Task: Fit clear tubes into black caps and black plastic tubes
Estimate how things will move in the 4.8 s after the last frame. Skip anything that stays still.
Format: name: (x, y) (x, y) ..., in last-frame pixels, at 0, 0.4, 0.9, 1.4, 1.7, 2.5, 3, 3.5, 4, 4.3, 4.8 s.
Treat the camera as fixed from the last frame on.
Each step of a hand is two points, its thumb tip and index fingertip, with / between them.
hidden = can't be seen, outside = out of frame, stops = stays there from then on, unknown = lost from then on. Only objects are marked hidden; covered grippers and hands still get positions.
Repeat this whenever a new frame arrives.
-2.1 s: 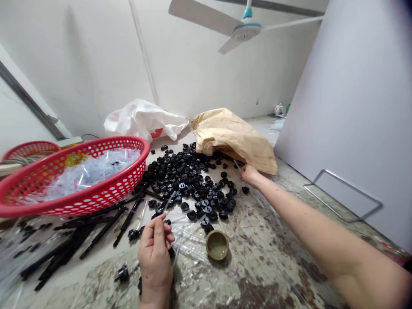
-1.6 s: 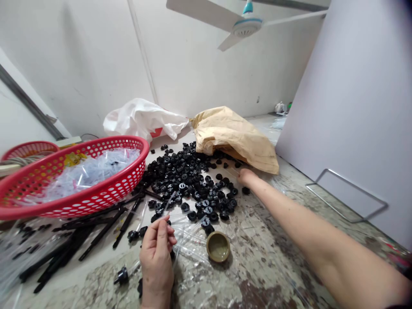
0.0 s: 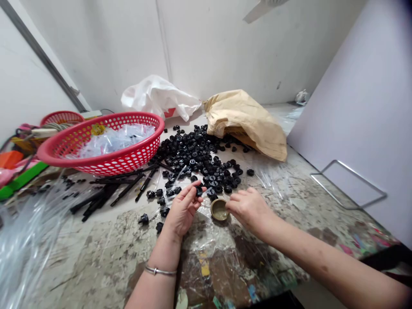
black plastic cap: (199, 191) (203, 193) (207, 198) (206, 199) (204, 199) (205, 202) (177, 229) hidden hidden hidden hidden
short clear tube: (223, 209) (220, 195) (214, 195) (219, 197) (210, 194) (205, 197) (183, 217) hidden hidden hidden hidden
left hand: (198, 189)/(200, 182) (201, 190)/(204, 184) (205, 195)/(209, 189) (205, 195)/(209, 190) (202, 194)/(207, 190) (201, 195)/(209, 195) (147, 184)/(147, 180) (177, 180)/(177, 177) (196, 184)/(196, 182) (192, 184)/(192, 180) (192, 184)/(193, 178)
right hand: (227, 208)/(231, 212) (224, 196)/(222, 198) (216, 194)/(214, 197) (213, 195)/(213, 202) (211, 195)/(213, 203) (206, 196)/(205, 204) (186, 179)/(182, 179) (196, 169)/(198, 168) (223, 167)/(220, 169) (236, 157)/(238, 155) (226, 175)/(223, 177)

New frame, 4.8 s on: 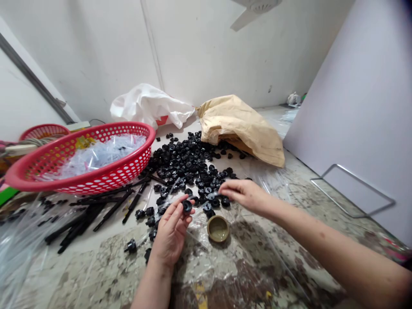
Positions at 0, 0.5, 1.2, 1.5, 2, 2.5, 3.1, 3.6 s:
black plastic cap: (187, 207) (195, 211) (200, 214) (202, 217) (198, 217) (191, 214) (172, 258) (172, 258)
short clear tube: (215, 194) (220, 223) (208, 213) (209, 217) (204, 218) (198, 209) (179, 240) (179, 240)
left hand: (184, 204)/(186, 196) (194, 211)/(195, 200) (198, 216)/(199, 203) (200, 222)/(199, 207) (197, 224)/(197, 208) (186, 213)/(190, 203) (136, 203)/(137, 199) (150, 225)/(130, 215)
right hand: (223, 190)/(220, 192) (225, 229)/(228, 234) (213, 215)/(209, 216) (211, 219)/(212, 224) (206, 221)/(204, 228) (199, 213)/(197, 218) (216, 224)/(214, 200) (225, 243)/(224, 221)

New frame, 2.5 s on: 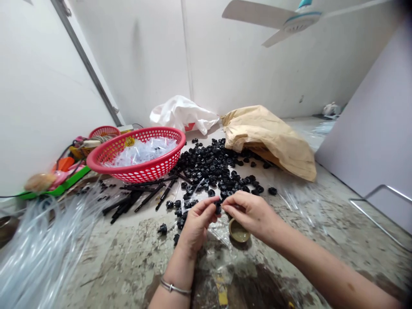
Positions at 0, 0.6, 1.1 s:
black plastic cap: (218, 207) (197, 243) (197, 243)
short clear tube: (223, 204) (202, 230) (202, 230)
left hand: (213, 205)/(216, 198) (170, 192)/(169, 189) (180, 211)/(163, 201)
right hand: (226, 206)/(223, 211) (239, 221)/(237, 200) (246, 240)/(246, 221)

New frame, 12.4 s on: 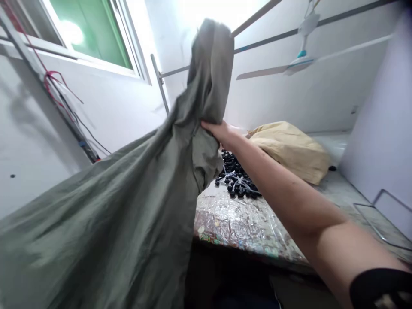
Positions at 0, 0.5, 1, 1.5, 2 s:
grey-green cloth sack: (142, 197) (184, 173) (207, 165) (205, 179) (200, 158)
right hand: (200, 122)/(202, 117) (221, 155)/(224, 162) (217, 119)/(225, 108) (215, 117)/(215, 113) (203, 153)/(206, 125)

